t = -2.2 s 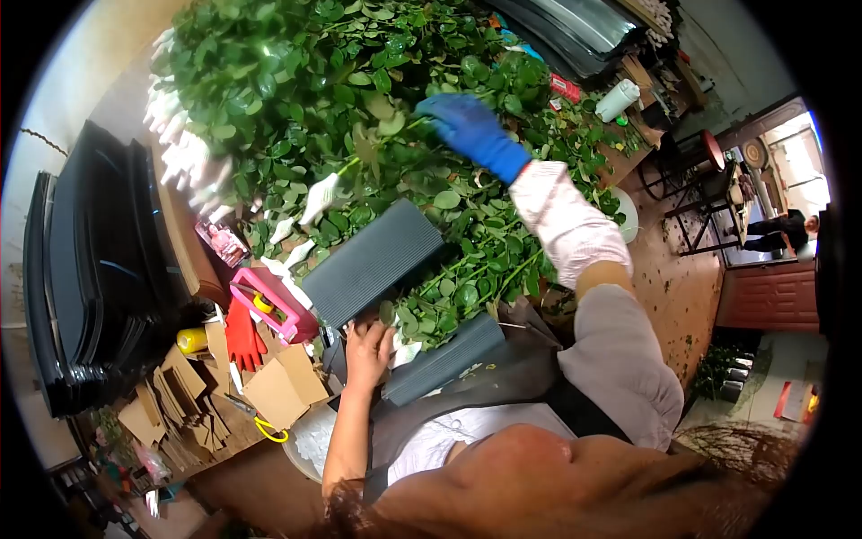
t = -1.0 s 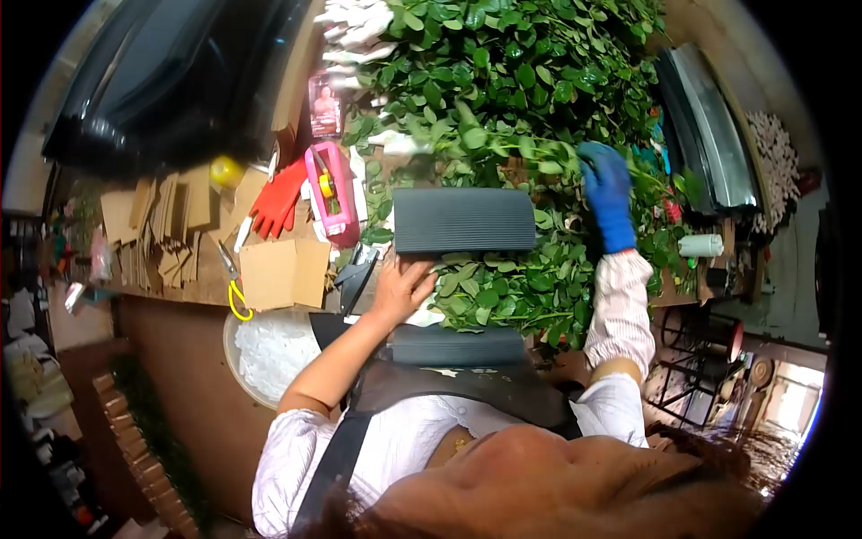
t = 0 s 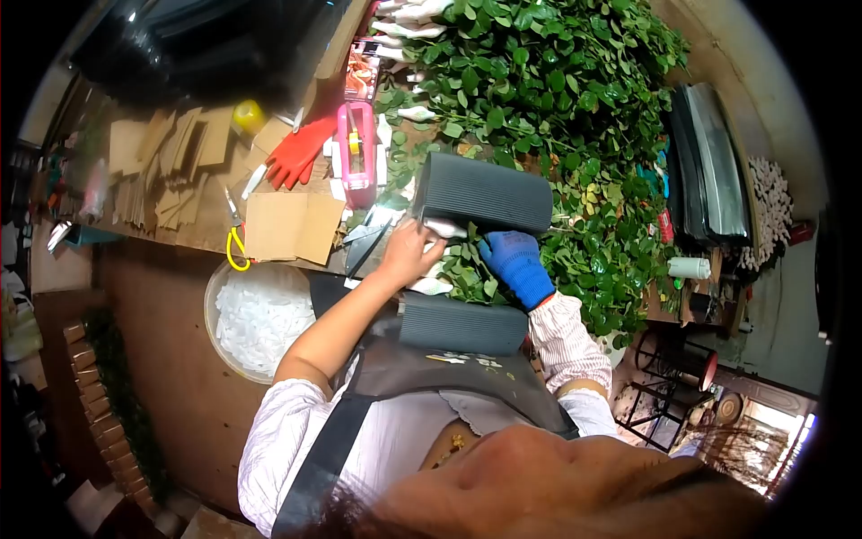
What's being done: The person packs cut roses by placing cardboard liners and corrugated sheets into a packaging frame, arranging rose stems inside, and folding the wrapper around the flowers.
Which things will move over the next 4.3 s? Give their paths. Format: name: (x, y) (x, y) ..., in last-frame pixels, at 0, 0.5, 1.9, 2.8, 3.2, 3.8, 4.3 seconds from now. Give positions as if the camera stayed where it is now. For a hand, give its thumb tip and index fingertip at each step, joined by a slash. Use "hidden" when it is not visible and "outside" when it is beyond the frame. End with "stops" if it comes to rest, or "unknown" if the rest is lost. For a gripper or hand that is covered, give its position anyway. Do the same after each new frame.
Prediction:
leafy pink rose: (512, 240) (507, 239) (491, 250) stops
white mesh bud sleeve: (443, 229) (383, 238) hidden hidden hidden hidden hidden
white mesh bud sleeve: (431, 286) (431, 286) (431, 286) (431, 284) (396, 277) hidden hidden
left hand: (445, 241)/(438, 233) (377, 221)/(369, 231) (413, 268)/(399, 265) (416, 279)/(401, 268) (383, 275)/(377, 280) (435, 291)/(416, 234) (441, 274)/(424, 238)
right hand: (480, 245)/(490, 245) (478, 249)/(491, 249) (470, 275)/(486, 248) (457, 291)/(463, 283) (462, 286)/(466, 283) (454, 289)/(461, 277) (457, 263)/(458, 248)

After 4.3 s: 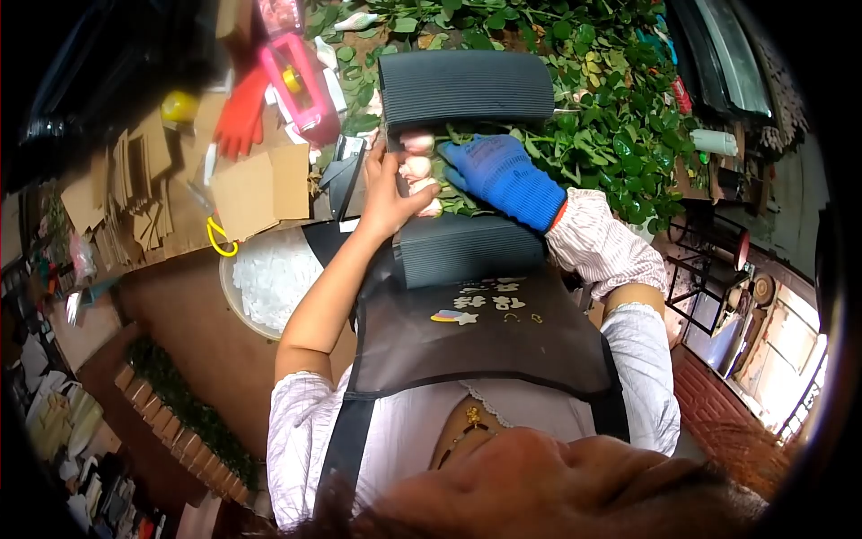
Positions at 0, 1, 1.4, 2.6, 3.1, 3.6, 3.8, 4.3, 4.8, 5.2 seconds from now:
dark corrugated wrapper sheet: (469, 146) (469, 146) (469, 146) (477, 102) (462, 170) (468, 151) (474, 151) (484, 127) (482, 144) (465, 154)
brown cardboard square: (285, 182) (285, 182) (285, 182) (285, 182) (285, 182) (285, 182) (285, 182) (276, 185) (456, 169) (437, 172)
left hand: (437, 189)/(407, 153) (433, 173)/(396, 146) (432, 160)/(410, 141) (430, 165)/(416, 147) (429, 194)/(421, 172) (460, 205)/(485, 155) (452, 190)/(480, 152) (467, 193)/(469, 140) (465, 202)/(471, 162) (407, 189)/(413, 171)
right hand: (451, 173)/(449, 155) (443, 158)/(452, 150) (444, 158)/(444, 142) (599, 95)/(587, 74) (495, 199)/(473, 159) (472, 242)/(453, 214) (445, 256)/(416, 228) (296, 187)/(281, 187) (472, 171)/(466, 156) (450, 170)/(467, 174)

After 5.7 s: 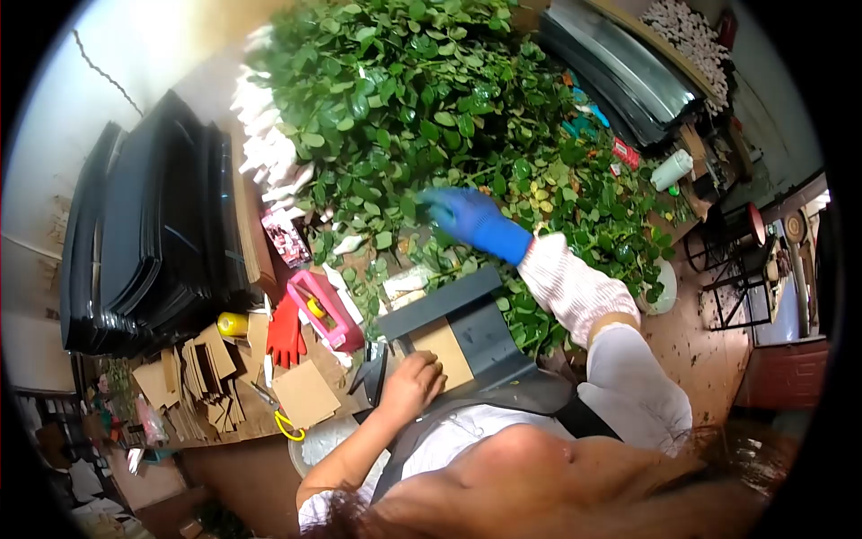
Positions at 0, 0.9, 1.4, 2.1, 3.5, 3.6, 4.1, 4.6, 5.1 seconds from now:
leafy pink rose: (420, 220) (508, 342) (507, 345) stops
bunch of leafy roses: hidden (388, 39) (358, 27) (400, 89) (459, 231) stops
leafy pink rose: hidden hidden hidden hidden hidden hidden (458, 189) (410, 152) (472, 231)
left hand: (442, 377)/(440, 366) (446, 392)/(440, 375) (427, 378)/(430, 362) (432, 394)/(431, 372) (448, 392)/(444, 374) stops
right hand: (432, 214)/(424, 198) (555, 315)/(545, 303) (381, 17)/outside (493, 80)/(489, 63) (491, 166)/(476, 154) (496, 175)/(477, 163) (515, 218)/(507, 205) (492, 162)/(474, 145) (572, 199)/(548, 194)

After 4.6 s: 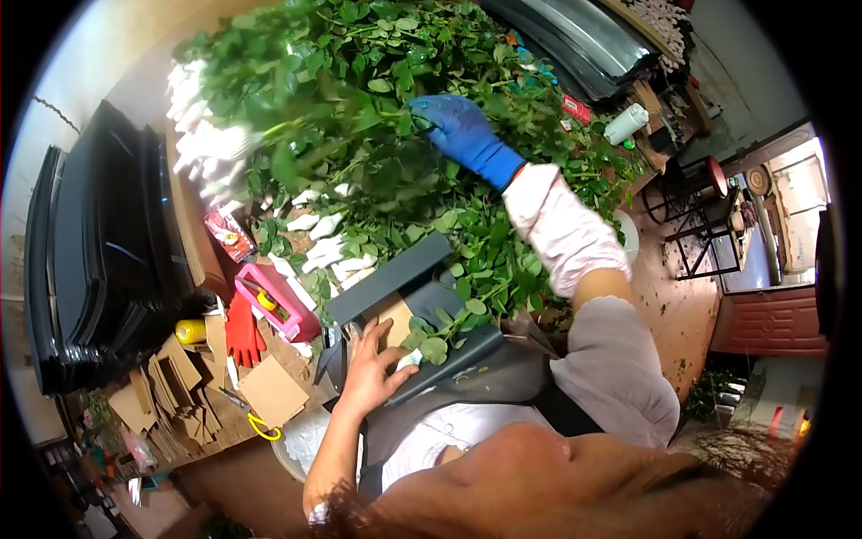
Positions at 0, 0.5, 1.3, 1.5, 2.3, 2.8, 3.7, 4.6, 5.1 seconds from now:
leafy pink rose: (343, 124) (415, 199) (457, 312) stops
leafy pink rose: hidden hidden (401, 198) (396, 198) (447, 291) (454, 301) stops
leafy pink rose: hidden hidden hidden hidden (389, 185) (369, 175) (448, 277) (449, 289) (449, 289)
leafy pink rose: hidden hidden hidden hidden hidden hidden (409, 204) (411, 189) (436, 291)
left hand: (414, 371)/(405, 353) (415, 373)/(406, 351) (405, 358)/(399, 348) (407, 357)/(399, 347) (406, 347)/(395, 324) (390, 340)/(390, 321) (391, 336)/(364, 313) (392, 335)/(373, 314) (390, 341)/(372, 314)
right hand: (430, 124)/(408, 109) (519, 155)/(493, 151) (418, 183)/(416, 170) (410, 183)/(414, 174) (475, 273)/(468, 261) (433, 152)/(414, 141) (506, 248)/(488, 242) (500, 158)/(478, 142) (510, 249)/(484, 231)

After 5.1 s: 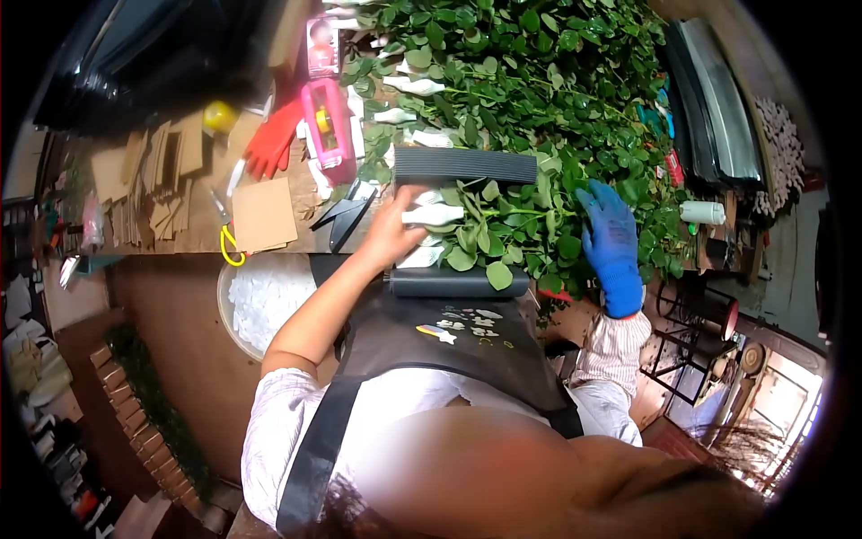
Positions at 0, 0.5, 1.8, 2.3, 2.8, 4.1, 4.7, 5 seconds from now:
leafy pink rose: (505, 205) (496, 194) (491, 195) (483, 201) stops
white mesh bud sleeve: (428, 240) (428, 240) (428, 240) (421, 234) (369, 221) hidden hidden hidden
left hand: (423, 226)/(423, 190) (430, 210)/(419, 190) (414, 216)/(399, 214) (388, 229)/(372, 232) (354, 219)/(360, 226) (428, 254)/(403, 204) (431, 261)/(415, 202) (431, 241)/(416, 204)
right hand: (583, 218)/(576, 187) (467, 205)/(479, 196) (455, 217)/(475, 202) (448, 241)/(458, 228) (460, 241)/(469, 229) (448, 263)/(467, 252) (448, 242)/(452, 227) (453, 246)/(447, 229)

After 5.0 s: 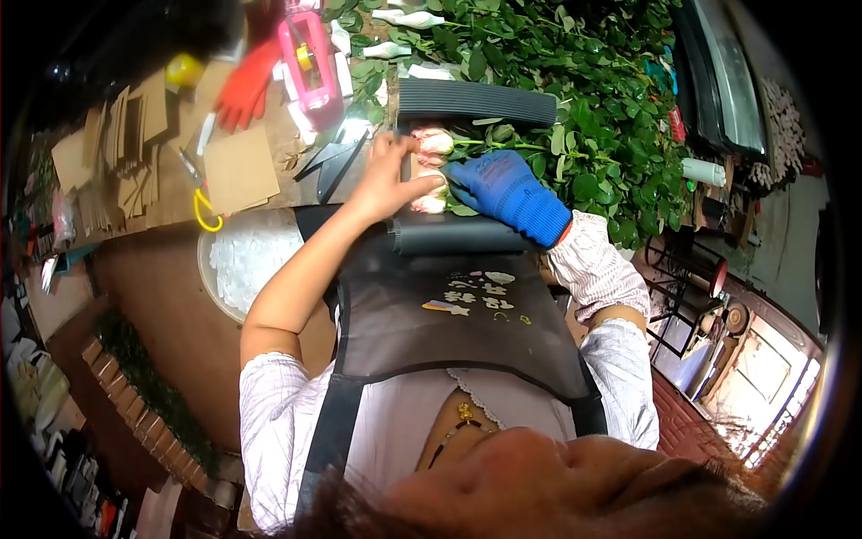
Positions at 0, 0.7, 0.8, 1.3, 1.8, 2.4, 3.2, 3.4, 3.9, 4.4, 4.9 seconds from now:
dark corrugated wrapper sheet: (471, 159) (471, 159) (471, 159) (471, 159) (471, 159) (471, 159) (469, 178) (471, 185) (473, 173) (476, 132) (472, 178)
brown cardboard square: (241, 170) (241, 170) (241, 170) (241, 170) (241, 170) (241, 170) (241, 170) (241, 170) (241, 170) (233, 160) (471, 183)
left hand: (435, 187)/(416, 145) (437, 170)/(426, 147) (436, 174)/(424, 155) (435, 161)/(419, 124) (430, 153)/(415, 145) (424, 146)/(403, 140) (374, 141)/(367, 148) (469, 191)/(482, 144) (466, 180)/(482, 145) (469, 174)/(481, 141) (462, 186)/(478, 147)
right hand: (460, 191)/(452, 173) (453, 179)/(462, 164) (461, 168)/(469, 150) (454, 156)/(456, 146) (453, 155)/(439, 134) (534, 261)/(541, 258) (490, 181)/(495, 148) (487, 177)/(493, 145) (377, 206)/(366, 186) (271, 162)/(254, 153) (508, 165)/(494, 140)

